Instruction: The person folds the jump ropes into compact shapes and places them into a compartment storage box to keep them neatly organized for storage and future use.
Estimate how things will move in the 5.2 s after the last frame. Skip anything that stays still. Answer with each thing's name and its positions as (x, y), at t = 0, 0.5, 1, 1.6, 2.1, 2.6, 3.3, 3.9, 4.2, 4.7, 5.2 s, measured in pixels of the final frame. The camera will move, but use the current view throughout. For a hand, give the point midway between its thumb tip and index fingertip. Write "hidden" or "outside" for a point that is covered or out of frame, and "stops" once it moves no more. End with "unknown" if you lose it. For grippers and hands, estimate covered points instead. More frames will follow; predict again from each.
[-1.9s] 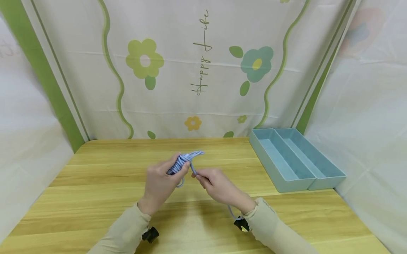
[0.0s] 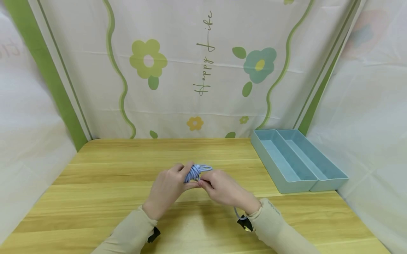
light blue jump rope: (193, 174) (193, 175) (195, 176) (194, 177) (192, 180) (195, 187) (198, 185) (200, 187) (200, 183) (189, 166) (187, 166)
left hand: (195, 178) (195, 180) (194, 181) (194, 179) (194, 182) (199, 189) (202, 187) (207, 187) (205, 182) (194, 168) (192, 168)
right hand: (201, 188) (200, 189) (199, 190) (200, 189) (200, 183) (204, 181) (204, 173) (207, 172) (210, 168) (204, 174) (202, 175)

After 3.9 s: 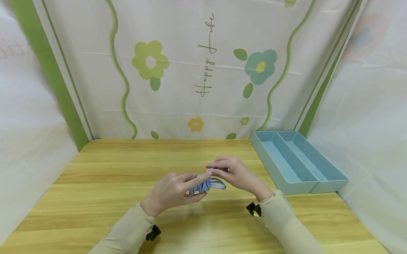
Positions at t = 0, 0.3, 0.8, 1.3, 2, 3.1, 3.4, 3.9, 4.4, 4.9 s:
light blue jump rope: (201, 187) (201, 183) (190, 166) (188, 166) (185, 166) (189, 168) (192, 170) (195, 172) (199, 178) (198, 178)
left hand: (207, 187) (206, 182) (195, 168) (193, 168) (192, 166) (195, 170) (196, 171) (197, 174) (202, 180) (200, 180)
right hand: (208, 172) (211, 168) (204, 174) (202, 176) (202, 172) (204, 174) (204, 176) (207, 177) (208, 182) (211, 176)

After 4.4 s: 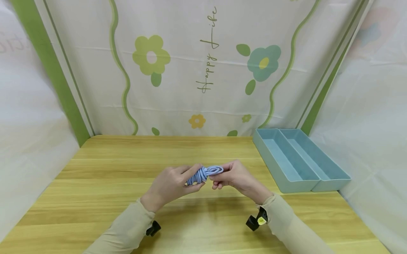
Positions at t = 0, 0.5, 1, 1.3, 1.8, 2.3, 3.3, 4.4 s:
light blue jump rope: (199, 176) (199, 176) (202, 175) (203, 177) (204, 179) (204, 178) (199, 177) (189, 166)
left hand: (202, 178) (201, 178) (201, 178) (202, 180) (203, 181) (202, 180) (202, 179) (195, 166)
right hand: (209, 179) (212, 173) (215, 170) (214, 174) (213, 175) (213, 174) (214, 171) (225, 180)

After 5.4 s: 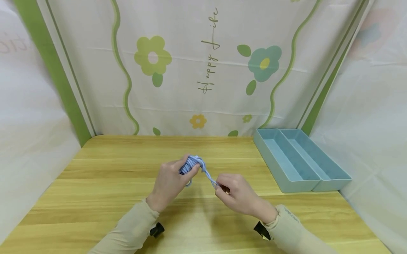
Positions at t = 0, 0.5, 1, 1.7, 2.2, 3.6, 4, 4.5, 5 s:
light blue jump rope: (189, 165) (189, 163) (187, 161) (188, 161) (194, 167) (205, 165) (210, 163) (214, 163) (216, 164)
left hand: (195, 164) (193, 163) (191, 161) (191, 161) (199, 166) (196, 165) (200, 167) (204, 169) (207, 171)
right hand: (219, 191) (219, 193) (219, 194) (220, 196) (222, 179) (202, 174) (207, 168) (211, 167) (211, 169)

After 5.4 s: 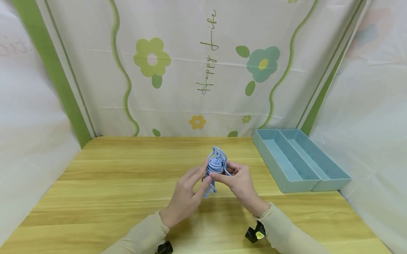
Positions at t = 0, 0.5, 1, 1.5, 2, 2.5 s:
light blue jump rope: (216, 167) (219, 167) (229, 165) (248, 159) (260, 153) (275, 147)
left hand: (209, 171) (210, 169) (204, 169) (194, 167) (190, 166) (188, 165)
right hand: (212, 170) (217, 169) (226, 168) (246, 160) (259, 154) (275, 148)

